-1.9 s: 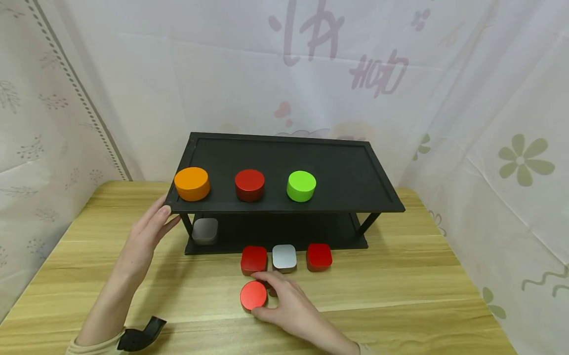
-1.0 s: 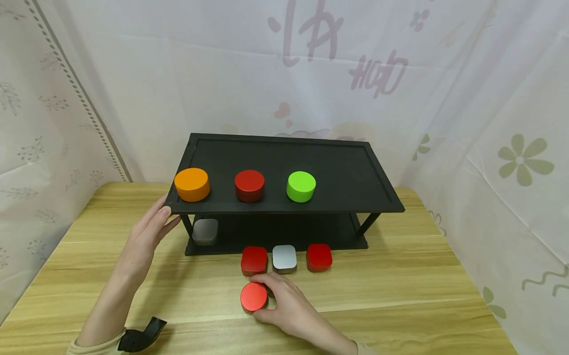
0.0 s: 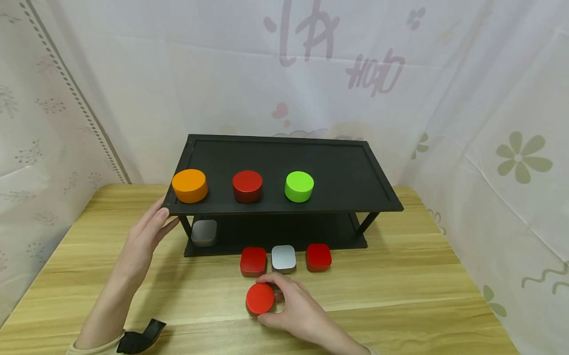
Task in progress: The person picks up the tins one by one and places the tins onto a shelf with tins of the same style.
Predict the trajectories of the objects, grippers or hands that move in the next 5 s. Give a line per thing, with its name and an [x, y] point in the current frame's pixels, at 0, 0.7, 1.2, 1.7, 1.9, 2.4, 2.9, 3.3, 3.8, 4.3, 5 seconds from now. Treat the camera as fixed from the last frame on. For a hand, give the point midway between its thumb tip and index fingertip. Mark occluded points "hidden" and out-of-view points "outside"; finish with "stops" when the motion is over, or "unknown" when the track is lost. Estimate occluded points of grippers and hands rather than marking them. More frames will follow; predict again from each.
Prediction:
red round tin: [260, 300] [273, 286] [293, 268] [317, 252] [325, 244] [346, 221] [358, 199] [358, 189] stops
right hand: [250, 302] [262, 289] [283, 272] [307, 255] [316, 245] [338, 221] [351, 198] [352, 187] [351, 185] stops

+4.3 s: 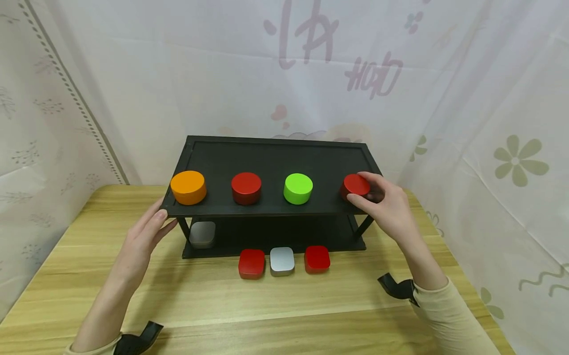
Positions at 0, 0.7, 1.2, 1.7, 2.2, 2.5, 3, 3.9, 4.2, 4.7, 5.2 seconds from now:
right hand: [348, 186] [348, 185] [352, 187] [355, 192] [360, 201] [361, 205] [361, 218] [321, 239] [308, 243] [294, 249] [284, 250]

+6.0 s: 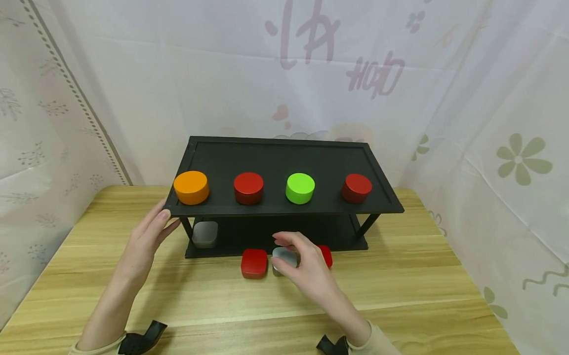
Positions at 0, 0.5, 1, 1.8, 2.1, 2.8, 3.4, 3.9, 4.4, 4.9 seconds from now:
red square tin: [254, 263] [254, 263] [254, 263] [253, 262] [254, 263] [253, 262] [251, 259] [250, 254] [250, 246] [250, 240]
right hand: [264, 251] [254, 251] [245, 256] [246, 262] [247, 263] [247, 263] [245, 259] [244, 253] [244, 244] [243, 238]

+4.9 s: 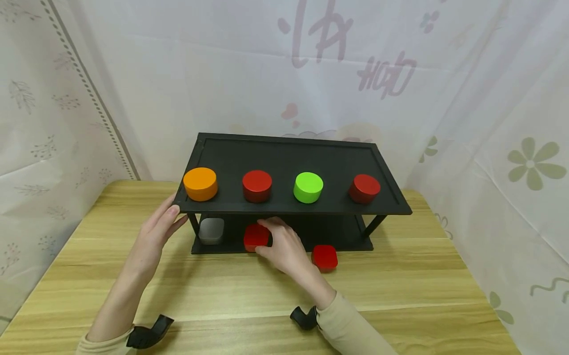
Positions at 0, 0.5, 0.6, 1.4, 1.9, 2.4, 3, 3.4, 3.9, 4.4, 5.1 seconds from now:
right hand: [249, 236] [250, 232] [249, 231] [249, 229] [249, 228] [249, 228] [252, 228] [258, 228] [271, 232] [283, 239] [305, 248]

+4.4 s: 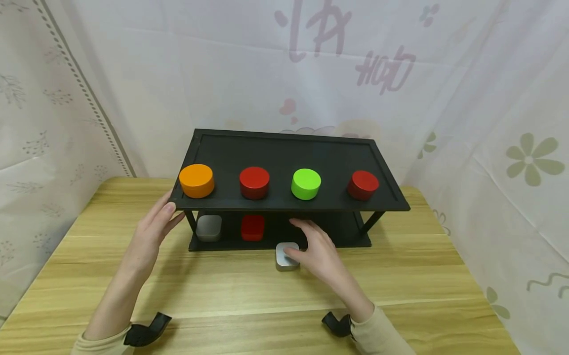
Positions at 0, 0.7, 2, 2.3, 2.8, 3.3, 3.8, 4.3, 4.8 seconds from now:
red square tin: [323, 254] [323, 254] [324, 255] [323, 255] [324, 252] [324, 247] [321, 241] [314, 234] [309, 229]
right hand: [280, 236] [303, 245] [317, 254] [317, 255] [318, 252] [318, 248] [314, 241] [308, 233] [303, 229]

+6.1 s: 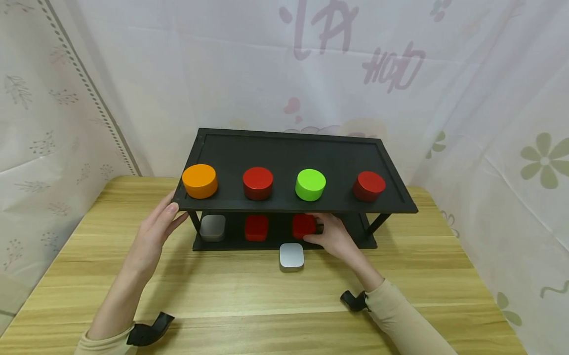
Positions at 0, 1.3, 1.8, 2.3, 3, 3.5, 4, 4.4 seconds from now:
right hand: [299, 226] [297, 228] [298, 228] [303, 227] [304, 231] [300, 240] [293, 249] [290, 254]

